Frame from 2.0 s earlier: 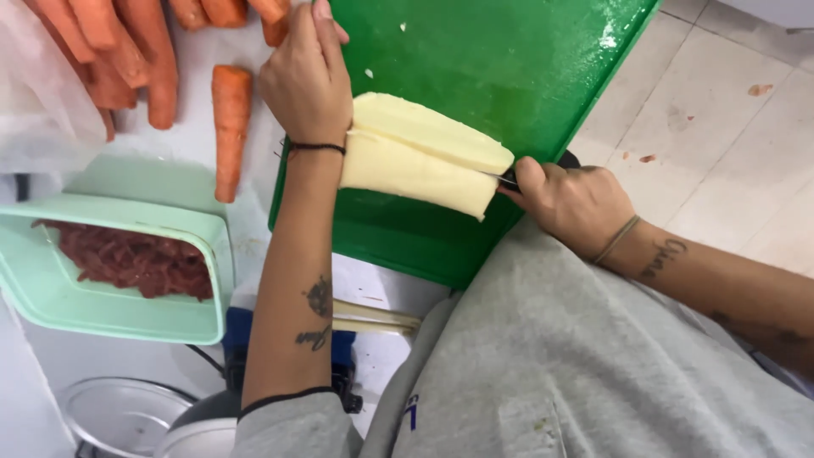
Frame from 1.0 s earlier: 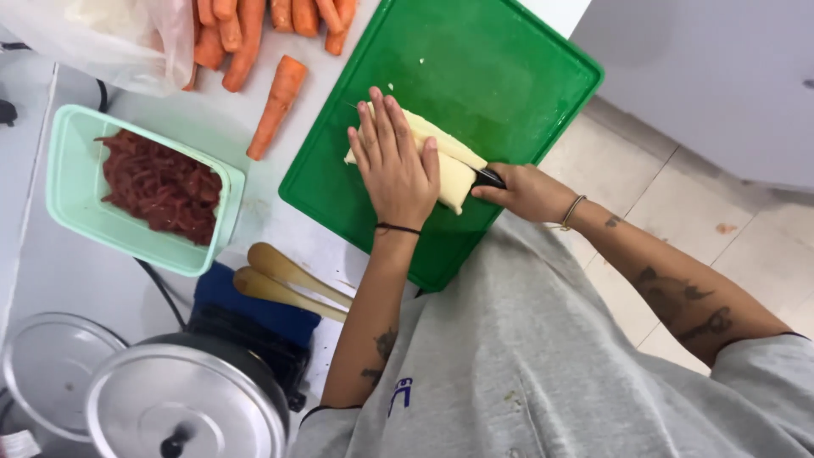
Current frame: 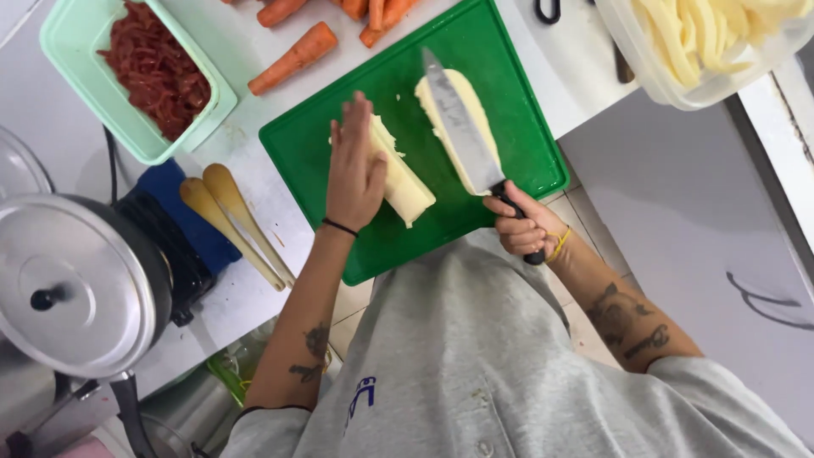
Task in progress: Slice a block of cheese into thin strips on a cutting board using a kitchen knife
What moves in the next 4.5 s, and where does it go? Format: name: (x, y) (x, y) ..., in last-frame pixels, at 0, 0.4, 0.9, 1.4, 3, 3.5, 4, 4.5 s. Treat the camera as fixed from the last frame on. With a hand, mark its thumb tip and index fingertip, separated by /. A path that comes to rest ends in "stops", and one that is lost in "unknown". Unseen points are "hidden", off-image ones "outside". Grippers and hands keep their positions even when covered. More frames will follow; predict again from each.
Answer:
kitchen knife with black handle: (478, 155) (497, 162) (500, 168) (736, 166) (410, 188) (404, 181) stops
wide cheese slab: (460, 127) (493, 129) (510, 145) (499, 47) (469, 111) stops
left hand: (382, 153)/(369, 102) (430, 96)/(462, 85) (444, 112)/(490, 121) (519, 67)/(506, 43) unknown
right hand: (507, 182)/(512, 210) (536, 205)/(536, 236) (539, 237)/(541, 257) (697, 267)/(663, 277) (428, 240)/(458, 244) (420, 235)/(453, 241) stops

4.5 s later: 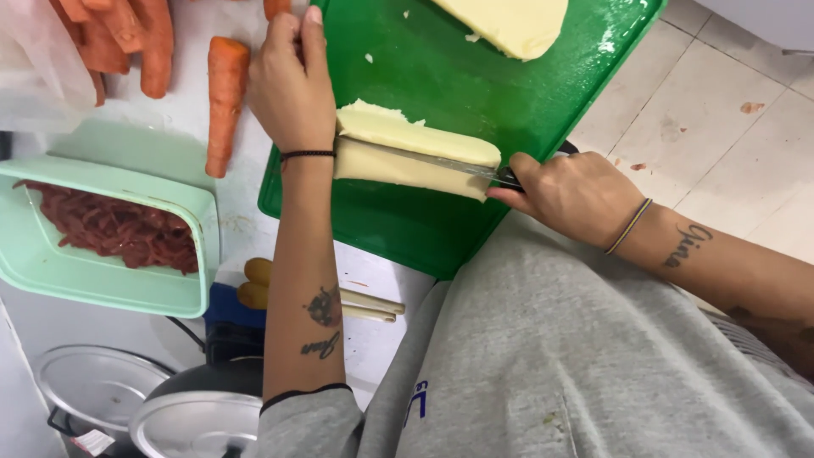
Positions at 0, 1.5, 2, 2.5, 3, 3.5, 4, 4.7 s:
kitchen knife with black handle: (443, 163) (447, 163) (446, 158) (445, 160) (447, 168) (444, 164) (449, 164) (464, 157)
left hand: (312, 14)/(305, 53) (308, 23)/(306, 41) (280, 21)/(292, 38) (294, 20)/(296, 28) (297, 21)/(298, 42) (300, 32)/(297, 42) (303, 42)/(301, 58) (407, 168)/(345, 138)
right hand: (494, 198)/(539, 181) (492, 189)/(528, 170) (500, 189)/(544, 176) (497, 189)/(535, 170) (492, 193)/(528, 181) (527, 171)/(526, 176) (518, 174)/(526, 174) (509, 186)/(524, 168)

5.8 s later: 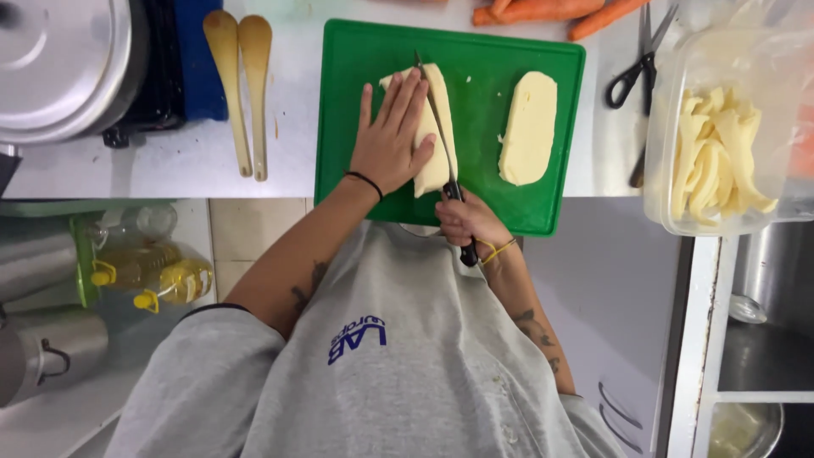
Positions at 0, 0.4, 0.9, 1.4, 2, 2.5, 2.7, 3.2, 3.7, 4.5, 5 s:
kitchen knife with black handle: (446, 159) (436, 150) (440, 151) (460, 147) (492, 148) (481, 146) (469, 150) (434, 146) (592, 152) (611, 226) (618, 258)
block of cheese: (420, 134) (420, 134) (420, 134) (420, 134) (407, 137) (364, 77) (355, 56) (339, 66) stops
wide cheese slab: (528, 129) (528, 129) (528, 129) (528, 129) (528, 129) (528, 129) (528, 129) (528, 129) (528, 129) (542, 127) (539, 155)
narrow cheese slab: (440, 121) (440, 121) (440, 121) (458, 105) (479, 121) (467, 107) (459, 107) (451, 106) (428, 81) (440, 98) (440, 98)
left hand: (436, 133)/(426, 83) (451, 147)/(444, 103) (443, 148)/(439, 104) (430, 154)/(422, 109) (418, 130)/(393, 119) (373, 53)/(337, 51) (379, 47)/(364, 29) (437, 77)/(469, 100) (421, 46)/(432, 58) (531, 108)/(516, 65) (532, 134)/(529, 96)
right hand: (435, 202)/(456, 208) (434, 201)/(449, 199) (449, 188)/(449, 194) (474, 183)/(471, 196) (493, 209)/(489, 222) (474, 210)/(473, 222) (453, 214)/(451, 220) (409, 207)/(413, 217) (505, 216)/(510, 228) (555, 266)/(556, 276) (564, 289)/(560, 295)

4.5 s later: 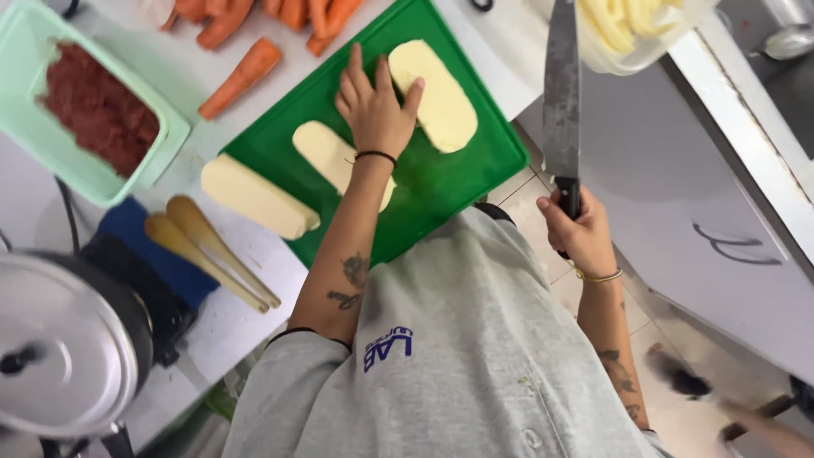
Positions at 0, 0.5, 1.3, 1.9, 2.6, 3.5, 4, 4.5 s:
kitchen knife with black handle: (563, 127) (595, 146) (459, 142) (451, 140) (498, 122) (682, 83) (779, 135) (462, 138)
wide cheese slab: (436, 97) (450, 128) (427, 130) stops
thin cheese strip: hidden hidden hidden hidden (477, 97) (622, 36) hidden hidden
left hand: (417, 86)/(375, 64) (430, 116)/(402, 87) unknown
right hand: (543, 200)/(551, 206) (568, 209)/(569, 217) (477, 184)/(507, 189) (467, 184)/(496, 189) (531, 159)/(511, 193) (726, 136)/(695, 173) (767, 201)/(720, 225) (479, 196)/(502, 196)

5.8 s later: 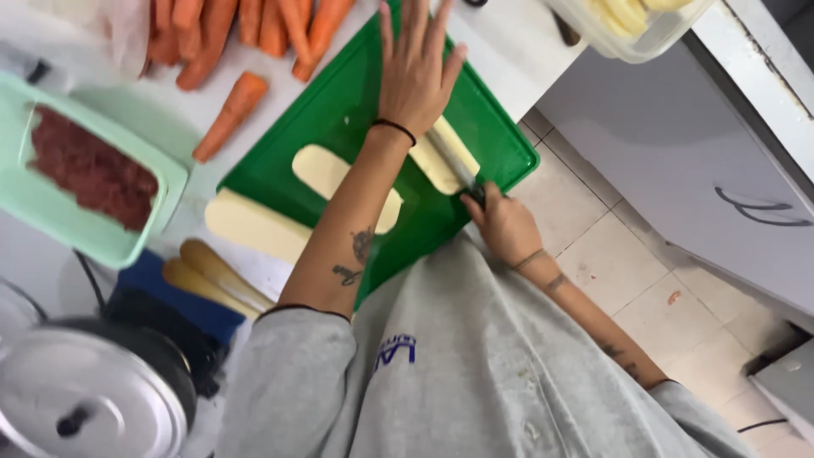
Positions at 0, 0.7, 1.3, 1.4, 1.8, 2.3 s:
kitchen knife with black handle: (449, 158) (532, 124) (576, 146) (613, 151) outside (544, 138)
thin cheese strip: hidden (503, 97) (542, 127) (560, 124) outside hidden
left hand: (467, 44)/outside (457, 94)/(486, 77) (526, 74)/(545, 65) (551, 70)/(577, 92) outside outside/(411, 4)
right hand: (464, 202)/(485, 196) (570, 162)/(568, 196) (600, 196)/(596, 221) (634, 207)/(629, 230) outside/(771, 286) (558, 210)/(579, 214)

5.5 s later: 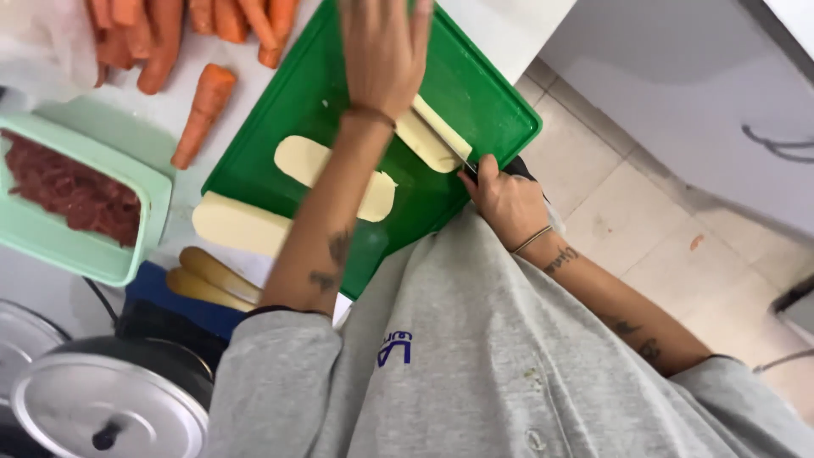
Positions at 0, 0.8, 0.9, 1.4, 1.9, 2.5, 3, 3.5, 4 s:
kitchen knife with black handle: (445, 145) (510, 95) (506, 95) (531, 102) (658, 38) outside (471, 131) (428, 144) (431, 146)
thin cheese strip: hidden (477, 69) (477, 86) (505, 91) (545, 71) hidden hidden hidden hidden
right hand: (462, 178)/(491, 176) (563, 121)/(560, 160) (561, 130)/(557, 166) (585, 151)/(576, 183) (674, 115)/(630, 149) outside/(764, 195) (508, 190)/(534, 183) (461, 191)/(489, 190) (455, 193)/(485, 189)

